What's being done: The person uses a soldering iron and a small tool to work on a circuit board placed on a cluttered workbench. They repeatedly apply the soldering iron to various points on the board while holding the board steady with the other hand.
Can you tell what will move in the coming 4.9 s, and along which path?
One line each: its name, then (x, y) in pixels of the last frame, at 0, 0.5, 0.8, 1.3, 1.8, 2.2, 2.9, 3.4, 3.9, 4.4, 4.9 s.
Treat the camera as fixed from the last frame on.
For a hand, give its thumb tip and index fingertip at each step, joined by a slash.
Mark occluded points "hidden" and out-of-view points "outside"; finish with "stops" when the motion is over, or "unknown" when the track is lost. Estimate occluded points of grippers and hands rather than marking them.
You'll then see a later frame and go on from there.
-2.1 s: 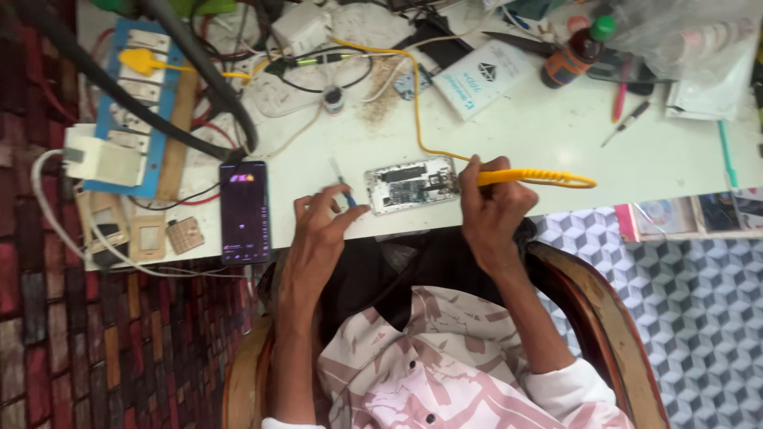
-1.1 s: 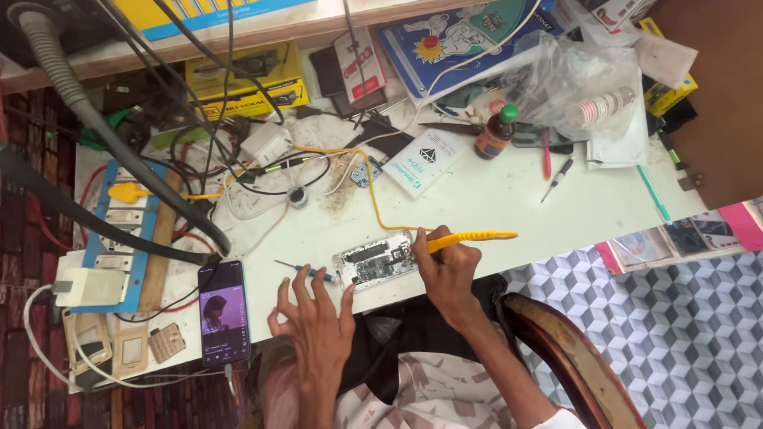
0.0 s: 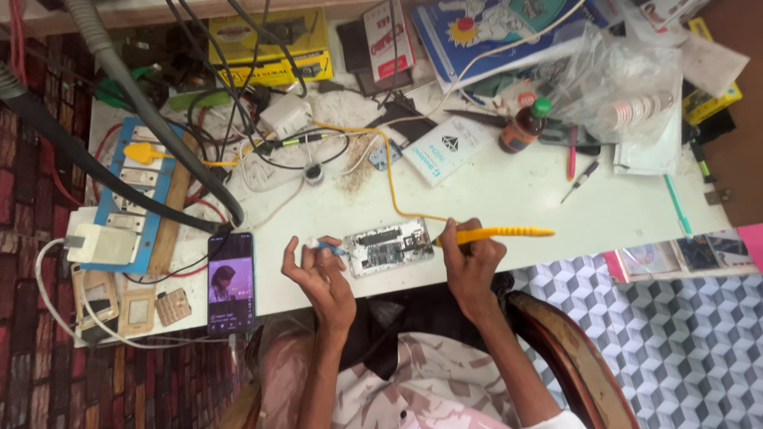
yellow soldering iron: (467, 236) (469, 246) (471, 249) (468, 253) (473, 250) (492, 252) (482, 244) (478, 248) (473, 259) (463, 257) (461, 258)
small blue screwdriver: (329, 247) (347, 250) (342, 252) (347, 256) (350, 256) (349, 255) (346, 254) (345, 254) (349, 255) (332, 284) (339, 254)
left hand: (327, 252)/(304, 235) (348, 257)/(335, 237) (352, 252)/(330, 231) (357, 259)/(336, 240) (358, 257)/(340, 239) (356, 255)/(337, 236) (353, 253)/(334, 238) (350, 252)/(330, 236) (352, 253)/(337, 242) (335, 279)/(319, 254) (342, 255)/(330, 233)
right hand: (447, 218)/(450, 235) (442, 233)/(448, 251) (448, 230)/(451, 245) (442, 236)/(448, 253) (448, 234)/(451, 249) (496, 239)/(485, 248) (494, 231)/(488, 240) (489, 233)/(485, 242) (470, 244)/(470, 253) (456, 241)/(459, 254) (452, 244)/(456, 254)

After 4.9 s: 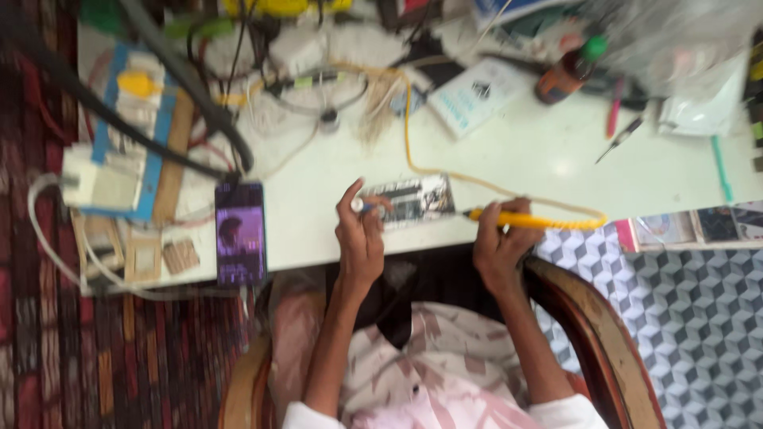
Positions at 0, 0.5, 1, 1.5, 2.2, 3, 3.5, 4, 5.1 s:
yellow soldering iron: (501, 218) (501, 220) (512, 219) (510, 206) (513, 209) (517, 209) stops
left hand: (372, 210)/(359, 185) (367, 213)/(343, 185) (370, 212)/(344, 187) (369, 212)/(346, 187) (370, 213)/(349, 187) (369, 220)/(342, 186) stops
right hand: (493, 203)/(495, 213) (493, 202)/(495, 218) (518, 203)/(514, 212) (525, 188)/(520, 198) (528, 192)/(517, 201) (530, 188)/(522, 199) (532, 189)/(523, 199) (535, 193)/(526, 200) (533, 196)/(522, 203)

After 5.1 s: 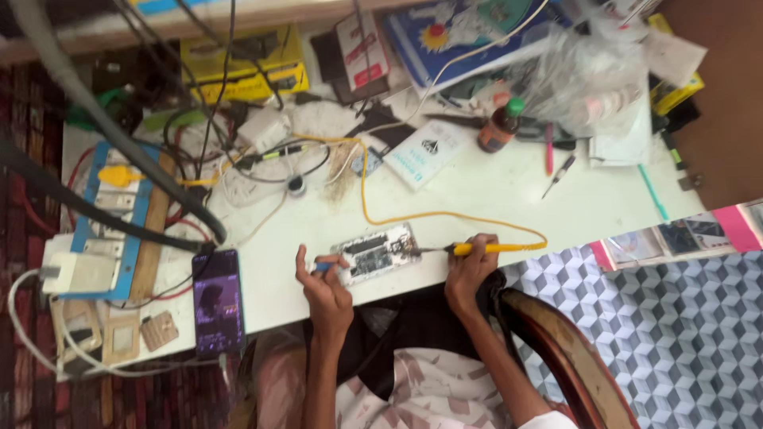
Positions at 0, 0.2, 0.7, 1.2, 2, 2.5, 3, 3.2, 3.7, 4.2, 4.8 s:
yellow soldering iron: (472, 249) (471, 249) (470, 250) (469, 249) (467, 250) (467, 249) (467, 248) (475, 236) (478, 234) (476, 242) (470, 243)
right hand: (482, 235)/(474, 243) (483, 232)/(474, 243) (481, 234)/(471, 242) (478, 235)/(469, 243) (482, 232)/(473, 240) (478, 234)/(469, 242) (475, 232)/(468, 243) (486, 222)/(474, 233) (490, 218)/(475, 229) (489, 227)/(473, 237) (480, 225)/(469, 238)

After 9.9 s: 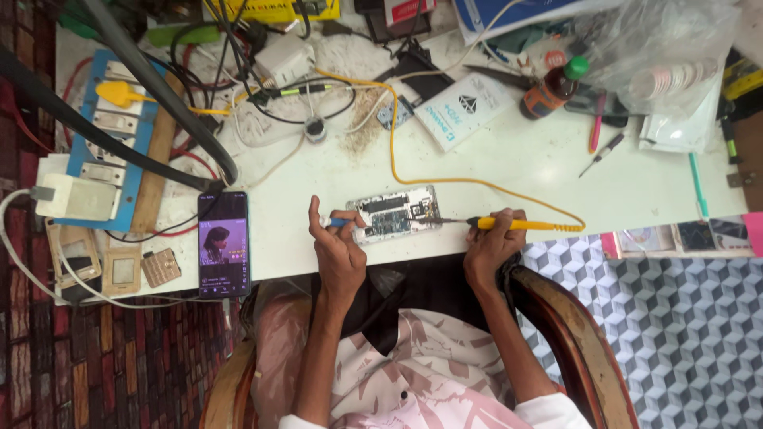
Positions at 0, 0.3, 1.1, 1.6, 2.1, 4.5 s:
yellow soldering iron: (497, 223) (496, 222) (485, 226) (473, 226) (474, 213) (478, 220)
small blue screwdriver: (339, 222) (340, 221) (338, 223) (335, 220) (362, 237) (356, 221)
left hand: (345, 225)/(316, 198) (344, 222)/(317, 196) (343, 234)/(319, 199) (342, 224)/(315, 196) (355, 242)/(370, 230) (303, 338)/(311, 321)
right hand: (510, 208)/(495, 217) (508, 207)/(492, 217) (457, 207)/(464, 226) (442, 210)/(446, 214) (442, 201)/(448, 206) (446, 201)/(452, 213)

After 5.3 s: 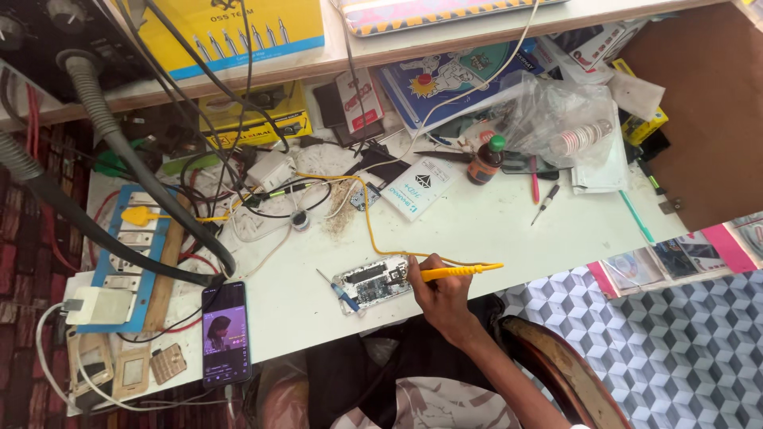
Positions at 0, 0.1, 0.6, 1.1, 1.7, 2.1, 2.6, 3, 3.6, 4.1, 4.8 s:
yellow soldering iron: (439, 273) (440, 274) (448, 278) (447, 285) (449, 290) (450, 288) (468, 275) (469, 269) (468, 266) (473, 274) (462, 269)
small blue screwdriver: (341, 293) (341, 293) (336, 290) (316, 313) (337, 287) (344, 287) (345, 297) (349, 303) (346, 301) (335, 308) (334, 302)
left hand: (319, 398)/(332, 371) (327, 388)/(341, 359) (352, 334)/(365, 306) (321, 309)/(318, 300) (333, 289)/(335, 273) (350, 289)/(343, 268) (349, 295)/(340, 272) (352, 301)/(342, 283) (350, 298)/(335, 281) (341, 304)/(324, 291) (338, 302)/(322, 287)
right hand: (410, 263)/(418, 275) (410, 266)/(414, 272) (420, 262)/(429, 283) (419, 272)/(422, 277) (422, 275)/(425, 285) (424, 275)/(427, 283) (465, 260)/(461, 272) (473, 256)/(466, 266) (478, 249)/(473, 260) (478, 256)/(476, 270) (466, 253)/(461, 265)

